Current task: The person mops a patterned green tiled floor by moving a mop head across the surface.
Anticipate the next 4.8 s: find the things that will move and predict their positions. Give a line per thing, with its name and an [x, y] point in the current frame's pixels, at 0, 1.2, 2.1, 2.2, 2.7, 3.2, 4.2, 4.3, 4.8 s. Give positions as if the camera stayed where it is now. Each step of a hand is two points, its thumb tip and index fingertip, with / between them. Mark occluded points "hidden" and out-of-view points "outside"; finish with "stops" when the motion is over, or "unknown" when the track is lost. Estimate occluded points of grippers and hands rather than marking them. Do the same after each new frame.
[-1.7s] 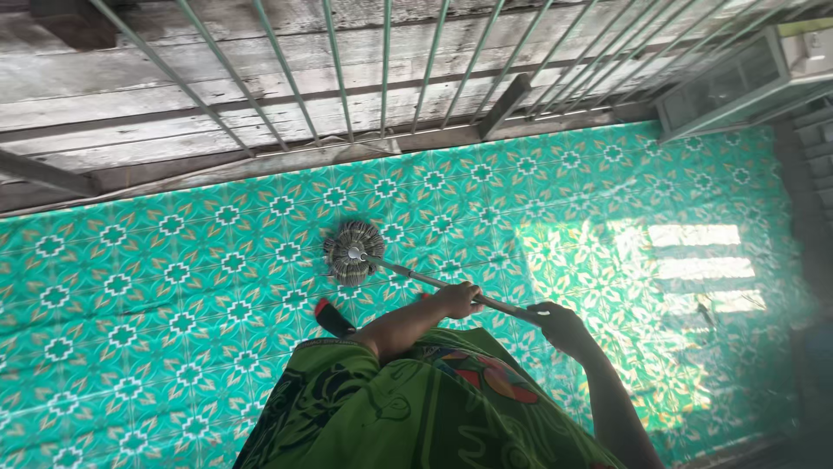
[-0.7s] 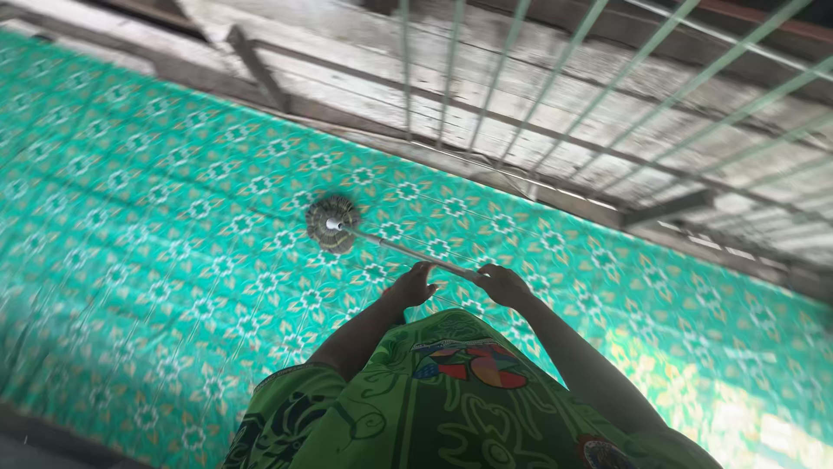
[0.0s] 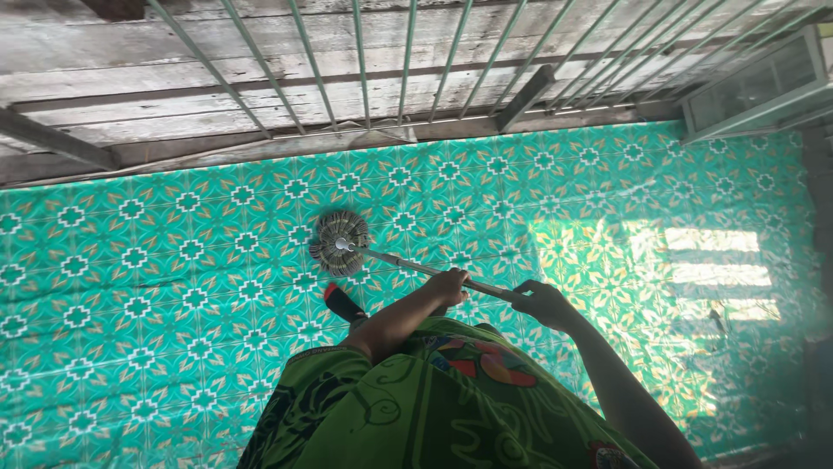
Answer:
spin mop with round grey head and metal handle: [388, 258] [17, 277] outside outside [81, 256] [324, 252] [362, 216] [379, 209] [587, 210]
left hand: [469, 298]/[470, 276] [99, 343]/[93, 337] [3, 371]/[9, 365] [22, 367]/[25, 361] [146, 310]/[151, 302] [380, 341]/[387, 327] [400, 247]/[404, 232] [409, 242]/[414, 230] [563, 268]/[575, 260]
right hand: [511, 305]/[514, 294] [137, 244]/[120, 232] [18, 262]/[8, 251] [42, 269]/[30, 258] [219, 271]/[221, 255] [411, 371]/[422, 358] [417, 263]/[421, 245] [427, 258]/[434, 241] [607, 301]/[607, 291]

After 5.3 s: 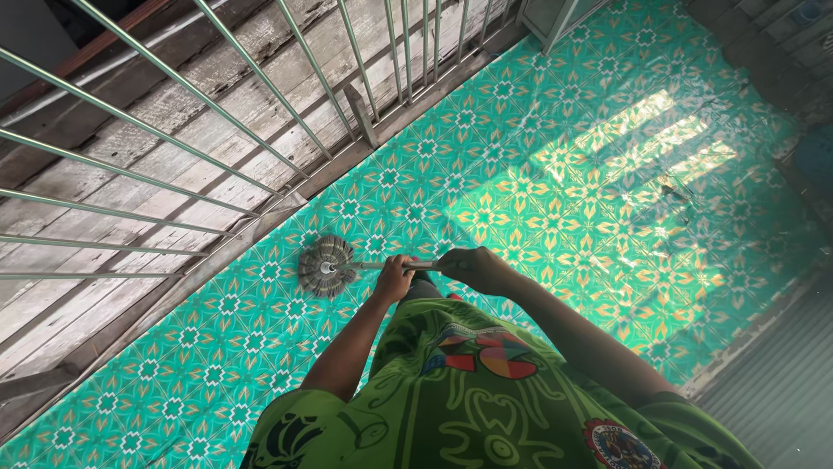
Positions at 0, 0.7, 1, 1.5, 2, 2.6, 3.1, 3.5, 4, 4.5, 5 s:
spin mop with round grey head and metal handle: [362, 266] [550, 102] [528, 101] [519, 102] [673, 25] [523, 145] [545, 124] [621, 101] [540, 253] [673, 226] [660, 275]
left hand: [417, 268]/[411, 255] [560, 168]/[566, 156] [553, 156]/[553, 146] [547, 136]/[541, 128] [671, 91]/[676, 76] [566, 148]/[542, 140] [589, 146]/[573, 137] [647, 155]/[641, 142] [580, 235]/[562, 231] [694, 236]/[683, 225] [693, 267]/[677, 259]
right hand: [443, 273]/[438, 267] [602, 167]/[599, 155] [618, 123]/[612, 118] [624, 93]/[611, 88] [771, 51]/[759, 37] [633, 116]/[612, 113] [673, 103]/[661, 100] [732, 133]/[721, 120] [665, 208]/[645, 204] [818, 251]/[799, 234] [819, 258]/[785, 243]

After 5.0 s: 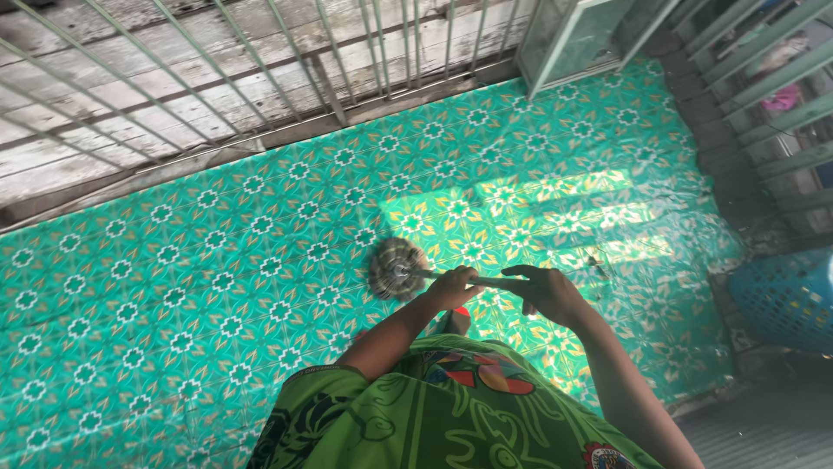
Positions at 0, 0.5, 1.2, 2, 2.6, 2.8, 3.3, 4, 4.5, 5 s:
spin mop with round grey head and metal handle: [424, 274] [233, 352] [300, 321] [353, 367] [171, 443] [205, 429] [360, 386] [188, 463] outside outside
left hand: [482, 290]/[475, 280] [308, 337]/[298, 326] [384, 327]/[378, 314] [418, 366]/[412, 351] [252, 419]/[242, 402] [296, 402]/[285, 387] [470, 394]/[467, 369] [269, 457]/[245, 437] outside outside
right hand: [511, 284]/[504, 268] [316, 348]/[314, 331] [395, 344]/[395, 331] [431, 378]/[428, 365] [266, 437]/[261, 424] [309, 415]/[303, 399] [518, 386]/[514, 381] [302, 429]/[292, 412] outside [19, 438]/[30, 427]

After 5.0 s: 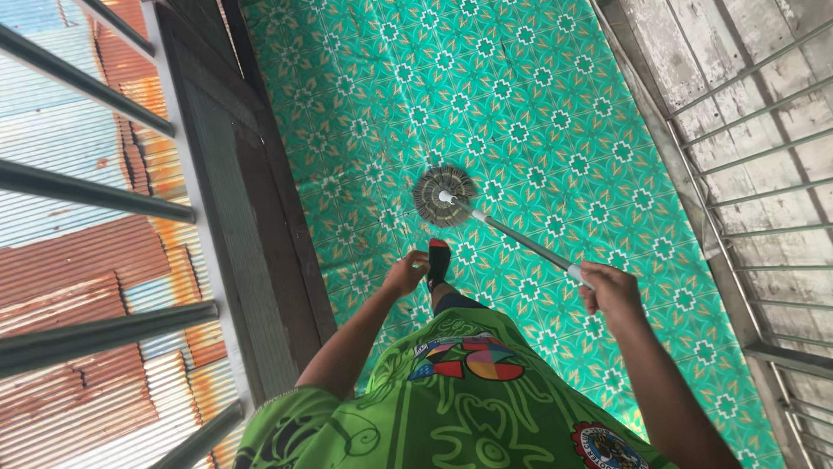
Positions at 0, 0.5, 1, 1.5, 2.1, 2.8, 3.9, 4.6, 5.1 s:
spin mop with round grey head and metal handle: [480, 218] [417, 95] [368, 23] outside outside outside outside outside outside
left hand: [429, 264]/[426, 250] [385, 179]/[383, 172] [308, 110]/[309, 106] outside outside outside outside outside outside
right hand: [588, 270]/[584, 263] [477, 162]/[476, 160] [408, 104]/[420, 93] [391, 5]/outside outside outside outside outside outside

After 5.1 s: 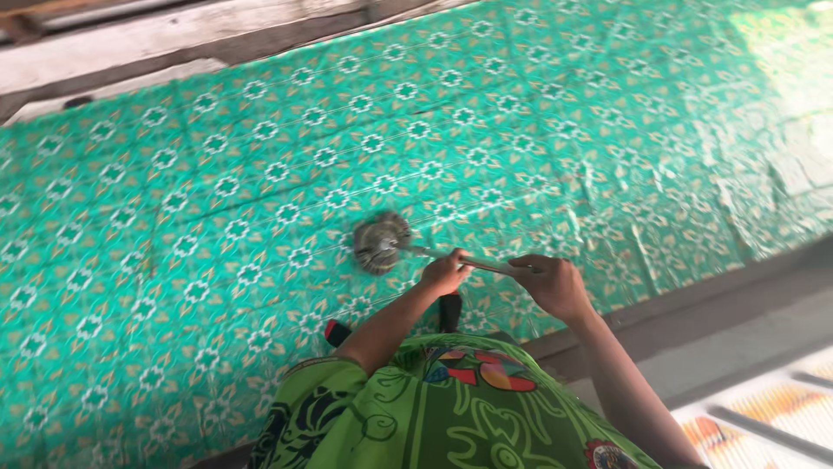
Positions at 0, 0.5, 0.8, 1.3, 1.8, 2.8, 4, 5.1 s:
spin mop with round grey head and metal handle: [416, 249] [419, 261] [296, 298] [330, 284] [527, 235] [572, 122] [779, 47] outside
left hand: [472, 267]/[464, 254] [468, 276]/[460, 261] [350, 291]/[334, 276] [403, 287]/[393, 275] [550, 275]/[545, 261] [573, 193]/[574, 180] [758, 137]/[760, 124] outside
right hand: [512, 270]/[512, 260] [510, 285]/[506, 272] [368, 303]/[358, 289] [426, 284]/[422, 279] [599, 302]/[595, 291] [639, 196]/[637, 184] outside outside

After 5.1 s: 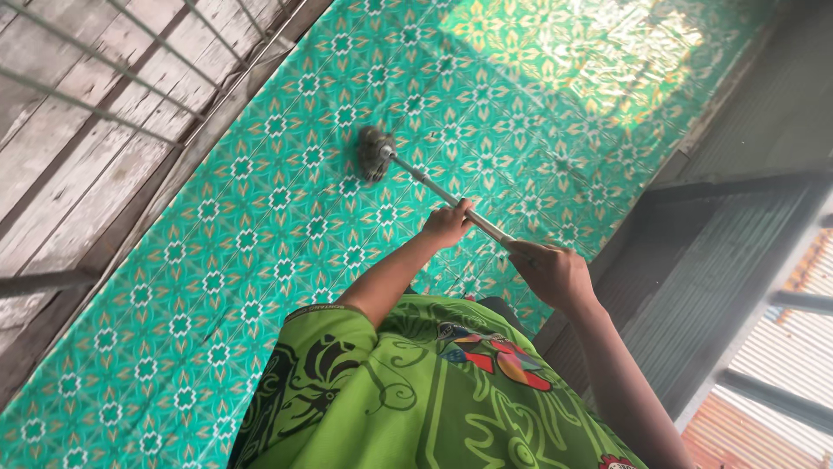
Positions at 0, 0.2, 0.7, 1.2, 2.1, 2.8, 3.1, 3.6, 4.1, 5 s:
spin mop with round grey head and metal handle: [411, 171] [479, 116] [489, 169] [663, 28] outside outside outside outside outside [423, 116]
left hand: [472, 223]/[468, 207] [516, 194]/[516, 178] [543, 191]/[530, 179] [658, 118]/[661, 102] [599, 24]/[590, 12] outside outside outside outside [497, 94]/[490, 109]
right hand: [512, 259]/[506, 243] [553, 233]/[553, 215] [654, 167]/[641, 160] [783, 124]/[777, 107] outside outside outside outside outside [455, 11]/[436, 26]

